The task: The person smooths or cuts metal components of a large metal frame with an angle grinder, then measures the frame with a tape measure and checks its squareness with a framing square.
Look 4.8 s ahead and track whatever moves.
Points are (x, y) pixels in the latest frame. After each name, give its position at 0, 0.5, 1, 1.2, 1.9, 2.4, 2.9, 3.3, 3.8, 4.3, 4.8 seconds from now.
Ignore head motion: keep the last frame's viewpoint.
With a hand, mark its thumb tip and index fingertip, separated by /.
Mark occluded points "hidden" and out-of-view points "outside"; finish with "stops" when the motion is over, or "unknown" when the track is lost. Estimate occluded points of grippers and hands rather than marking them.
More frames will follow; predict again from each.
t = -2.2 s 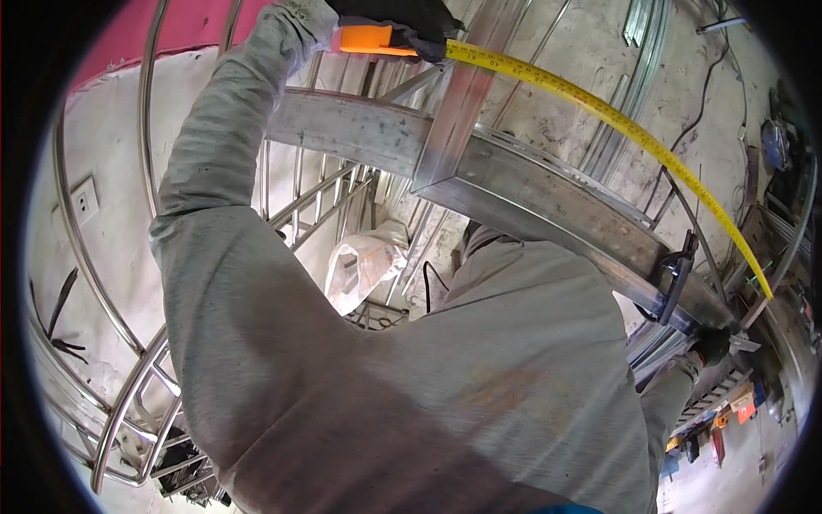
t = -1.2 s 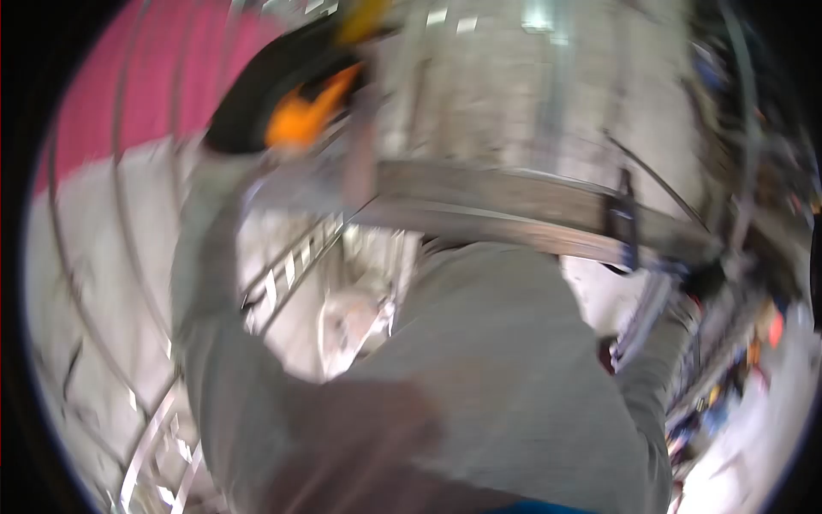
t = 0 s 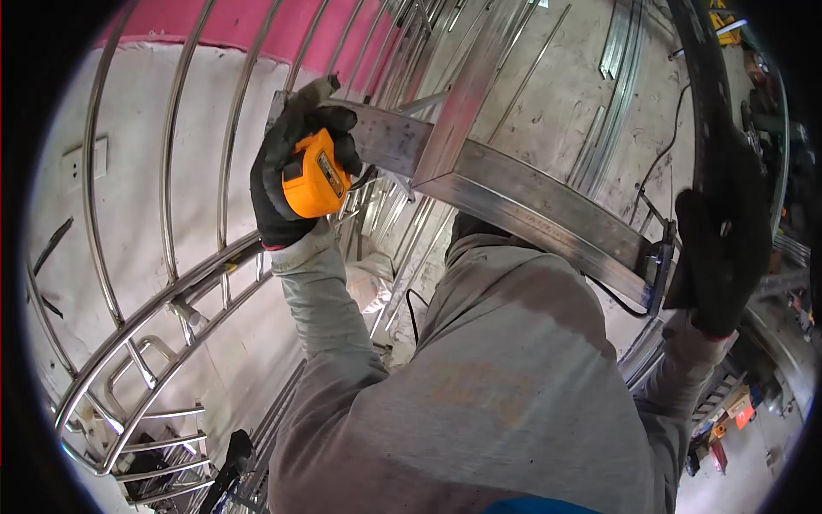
orange tape measure: (316, 176) (351, 56) (335, 135) (332, 159) (411, 239) stops
black framing square: (704, 128) (488, 95) (493, 78) (494, 74) (486, 84) (479, 82) (486, 123) (484, 137) (480, 138) (476, 134) (482, 138)
left hand: (277, 112)/(326, 81) outside unknown
right hand: (696, 194)/(730, 129) (467, 89)/(472, 2) unknown

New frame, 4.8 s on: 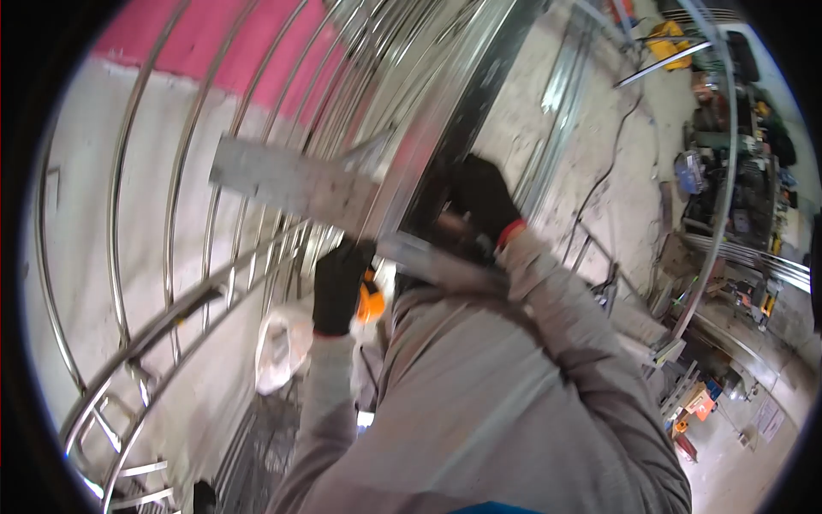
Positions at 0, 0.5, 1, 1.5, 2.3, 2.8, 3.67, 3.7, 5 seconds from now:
orange tape measure: (369, 298) (370, 298) (370, 297) (370, 299) (311, 293) (322, 264) (324, 236) (326, 235) (608, 446)
black framing square: (434, 190) (437, 181) (438, 183) (437, 186) (397, 168) (390, 158) (378, 165) (379, 164) (393, 127)
left hand: (369, 247)/(370, 261) (371, 242)/(372, 260) (371, 244)/(372, 260) (370, 245)/(371, 262) (309, 229)/(319, 243) (341, 211)/(346, 216) (346, 195)/(346, 198) (348, 194)/(346, 198) (598, 441)/(621, 430)
right hand: (448, 179)/(447, 183) (446, 166)/(440, 169) (446, 168)/(441, 170) (449, 166)/(443, 171) (433, 134)/(426, 138) (388, 154)/(401, 155) (451, 143)/(445, 163) (460, 148)/(451, 164) (597, 459)/(630, 442)

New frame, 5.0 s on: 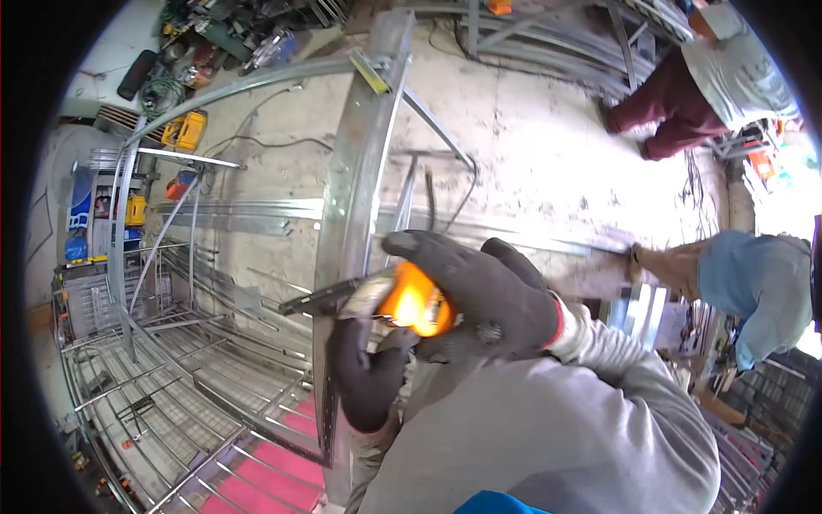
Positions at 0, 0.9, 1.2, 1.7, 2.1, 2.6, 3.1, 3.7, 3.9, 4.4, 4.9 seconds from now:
orange tape measure: (415, 301) (570, 45) outside outside outside (230, 0) (178, 40) (149, 81) (142, 90) (145, 93) (136, 117)
left hand: (404, 332)/(377, 286) outside outside (259, 11)/(266, 14) (188, 40)/(195, 51) (194, 53)/(199, 57) (168, 105)/(171, 105) (170, 107)/(177, 113) (159, 108)/(166, 114) (139, 172)/(141, 173) (121, 177)/(122, 176)
right hand: (421, 347)/(396, 240) (554, 39)/(545, 43) outside outside outside (224, 7)/(224, 9) (177, 46)/(177, 48) (153, 83)/(154, 84) (145, 93)/(148, 92) (147, 95)/(148, 97) (135, 121)/(133, 125)

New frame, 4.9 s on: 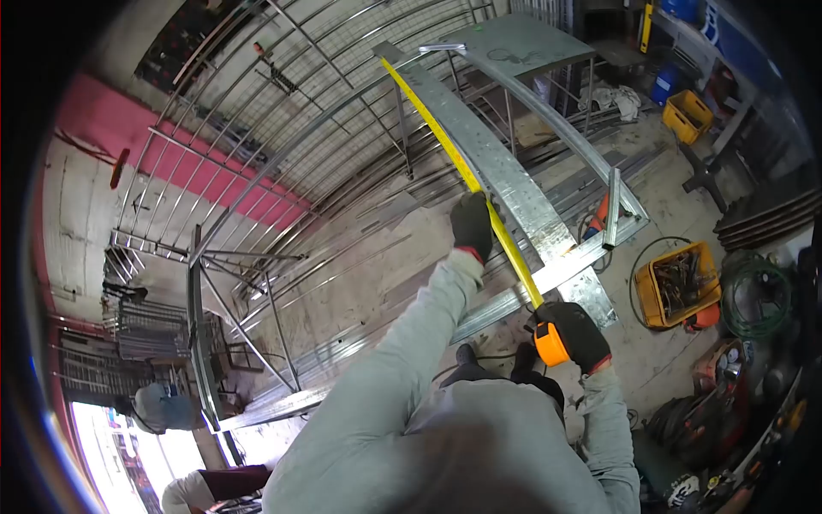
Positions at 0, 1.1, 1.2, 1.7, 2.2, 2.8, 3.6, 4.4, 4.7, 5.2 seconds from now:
orange tape measure: (551, 343) (583, 382) (583, 383) (584, 380) (583, 374) (576, 366) (550, 383) (382, 452) (310, 479) (263, 489)
left hand: (482, 192)/(486, 195) (477, 172)/(487, 177) (487, 187)/(494, 193) (534, 287)/(530, 274) (542, 302)/(539, 278) (540, 297)/(535, 280) (474, 239)/(489, 242) (250, 466)/(252, 447) (274, 476)/(275, 460) (253, 493)/(252, 482)
right hand: (543, 331)/(540, 320) (587, 359)/(586, 354) (587, 358)/(587, 354) (589, 355)/(590, 350) (589, 351)/(592, 344) (587, 347)/(589, 341) (542, 349)/(534, 359) (364, 443)/(368, 443) (295, 469)/(303, 470) (253, 486)/(247, 480)

